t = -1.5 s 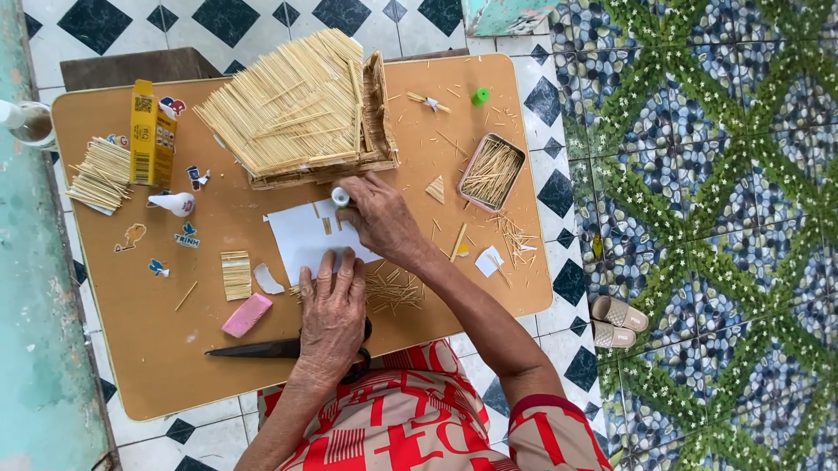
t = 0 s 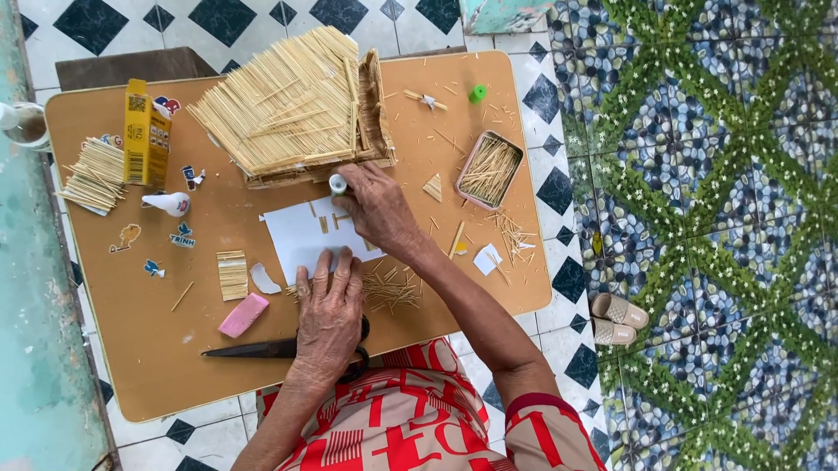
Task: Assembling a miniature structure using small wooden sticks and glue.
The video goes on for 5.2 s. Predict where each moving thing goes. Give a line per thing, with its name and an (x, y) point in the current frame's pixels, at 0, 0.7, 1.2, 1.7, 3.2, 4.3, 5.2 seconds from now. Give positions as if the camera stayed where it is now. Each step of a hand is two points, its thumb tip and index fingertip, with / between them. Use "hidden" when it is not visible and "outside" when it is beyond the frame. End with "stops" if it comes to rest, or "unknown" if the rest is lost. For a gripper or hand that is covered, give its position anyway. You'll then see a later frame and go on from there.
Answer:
green and white glue stick: (338, 184) (341, 203) (354, 188) (435, 202) (426, 200) stops
left hand: (357, 293)/(356, 261) (356, 292)/(357, 262) (357, 291)/(356, 262) (358, 290)/(356, 262) (353, 265)/(350, 247) (352, 269)/(351, 251) (333, 255)/(335, 242)
right hand: (329, 199)/(335, 176) (332, 217)/(335, 191) (344, 199)/(352, 175) (459, 192)/(432, 194) (427, 224)/(451, 215) (362, 226)/(369, 231) (363, 223)/(369, 227)

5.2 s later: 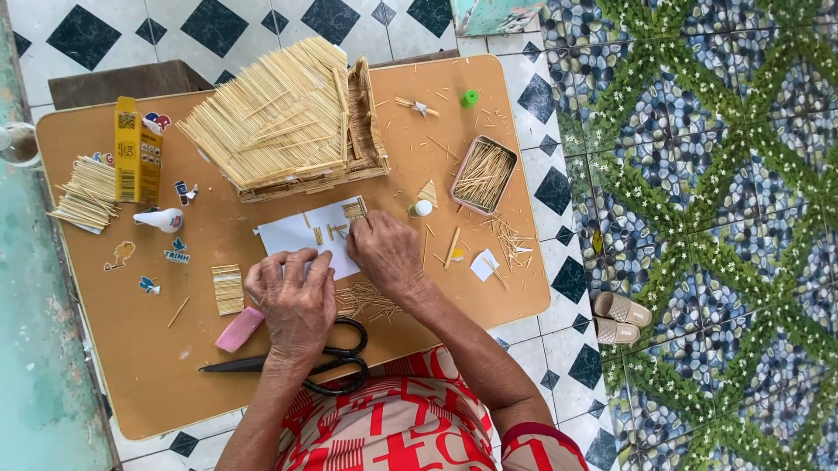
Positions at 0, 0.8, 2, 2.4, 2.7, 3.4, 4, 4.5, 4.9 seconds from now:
thin wooden stick: (343, 235) (338, 233) (352, 239) (348, 235) (351, 237) (364, 238) stops
left hand: (326, 267)/(329, 254) (324, 246)/(327, 231) (351, 247)/(349, 227) (350, 242)/(348, 229) (353, 240)/(350, 231) (339, 230)/(335, 211) (335, 225)/(332, 206) (333, 225)/(330, 206) (330, 220)/(327, 208)
right hand: (357, 233)/(363, 238) (350, 237)/(361, 238) (354, 237)/(359, 243) (349, 237)/(352, 244) (352, 240)/(355, 246) (374, 235)/(373, 242) stops

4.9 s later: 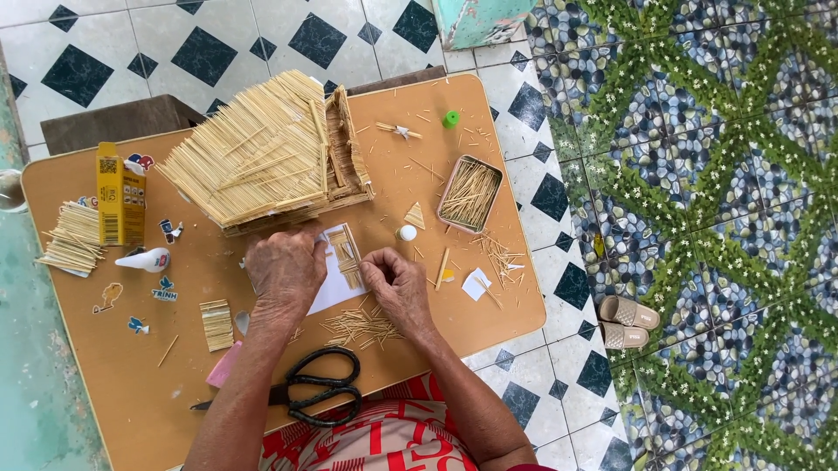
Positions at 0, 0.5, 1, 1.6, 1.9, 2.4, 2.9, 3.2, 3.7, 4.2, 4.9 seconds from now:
left hand: (318, 248)/(315, 236) (312, 249)/(319, 241) (314, 252)/(320, 241) (313, 251)/(319, 244) (312, 252)/(318, 245) (307, 247)/(316, 239) (293, 261)/(301, 252) (290, 267)/(297, 258) (305, 301)/(312, 290) (309, 312)/(316, 301) (303, 311)/(311, 301)
right hand: (361, 262)/(361, 269) (360, 262)/(360, 268) (352, 262)/(343, 247) (333, 261)/(327, 243) (337, 264)/(329, 245) (340, 263)/(328, 238) (340, 259)/(322, 247) (349, 259)/(332, 246) (347, 289)/(333, 280) (342, 292)/(321, 274) (339, 281)/(336, 274)

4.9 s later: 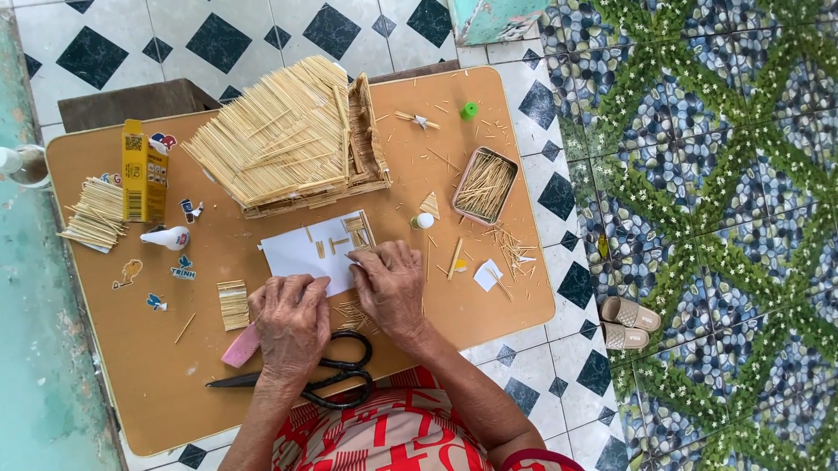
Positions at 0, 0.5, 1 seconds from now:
left hand: (319, 293)/(327, 283) (321, 291)/(331, 282) (336, 274)/(341, 267)

